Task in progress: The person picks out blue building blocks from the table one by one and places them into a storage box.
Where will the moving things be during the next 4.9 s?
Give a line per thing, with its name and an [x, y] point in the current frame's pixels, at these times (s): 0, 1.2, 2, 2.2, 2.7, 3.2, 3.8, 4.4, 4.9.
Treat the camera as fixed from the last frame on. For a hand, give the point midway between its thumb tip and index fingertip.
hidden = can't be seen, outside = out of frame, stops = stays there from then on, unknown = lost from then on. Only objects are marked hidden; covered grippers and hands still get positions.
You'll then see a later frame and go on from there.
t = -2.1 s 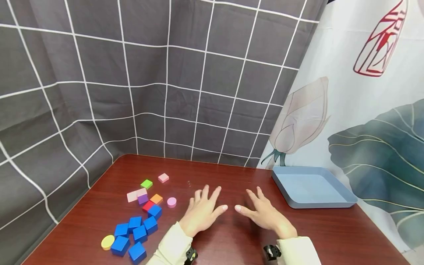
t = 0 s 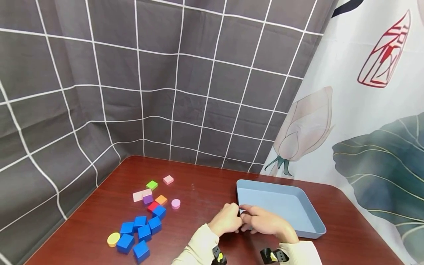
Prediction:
light blue plastic storage tray: [280, 208] [235, 223] [222, 226] stops
blue cube block: [159, 212] [159, 212] [171, 204] [174, 202] [184, 198] [195, 216] [197, 222] [192, 224] [192, 224]
blue cube block: [155, 225] [155, 225] [155, 225] [155, 225] [155, 225] [155, 225] [155, 225] [155, 225] [162, 216]
left hand: [242, 224] [189, 225] [167, 213] [173, 208] [187, 203] [198, 222] [199, 229] [174, 210] [157, 226]
right hand: [243, 213] [284, 225] [271, 228] stops

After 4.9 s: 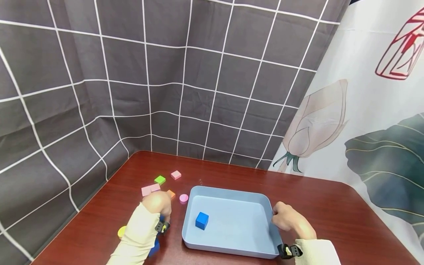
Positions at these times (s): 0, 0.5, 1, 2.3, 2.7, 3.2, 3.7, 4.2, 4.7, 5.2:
blue cube block: [171, 210] [177, 203] [184, 196] [224, 235] [221, 236] stops
blue cube block: [149, 216] [149, 216] [149, 216] [149, 216] [149, 216] hidden hidden hidden [185, 195] [210, 207]
left hand: [166, 221] [170, 215] [185, 201] [224, 238] [221, 231] [183, 211] [160, 216] [164, 208] [188, 197] [215, 209]

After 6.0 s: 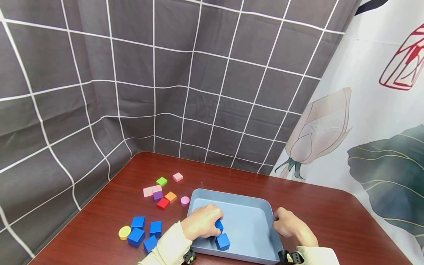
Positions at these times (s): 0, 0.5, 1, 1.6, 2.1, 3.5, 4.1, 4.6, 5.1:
blue cube block: [156, 228] [156, 228] hidden hidden hidden [200, 197] [205, 208] [207, 211] [204, 213]
left hand: [223, 230] [223, 224] [176, 215] [165, 230] [168, 218] [204, 200] [210, 211] [210, 216] [203, 206]

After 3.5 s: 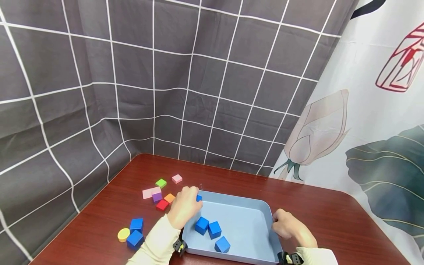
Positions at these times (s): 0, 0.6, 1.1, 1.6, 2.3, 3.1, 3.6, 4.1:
blue cube block: [199, 198] [204, 210] [206, 212] stops
left hand: [203, 202] [209, 212] [209, 218] [202, 208] [157, 209] unknown

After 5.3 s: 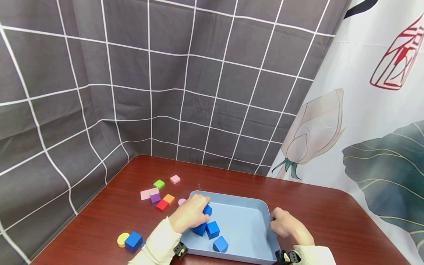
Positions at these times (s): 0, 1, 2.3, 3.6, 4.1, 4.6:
blue cube block: [207, 211] [228, 227] [227, 234] stops
left hand: [212, 214] [234, 230] [228, 227] [169, 237] [184, 215] [186, 216]

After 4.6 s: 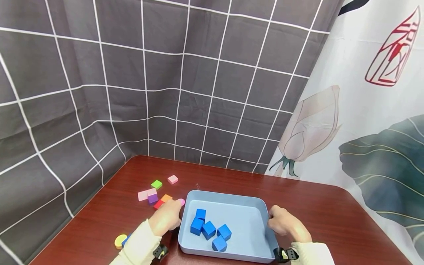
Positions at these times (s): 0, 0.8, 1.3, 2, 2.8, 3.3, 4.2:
blue cube block: hidden [184, 203] [192, 203] [207, 210] [225, 216] [225, 221] [222, 221]
left hand: [184, 216] [186, 207] [197, 206] [213, 211] [230, 219] [227, 226] [226, 219]

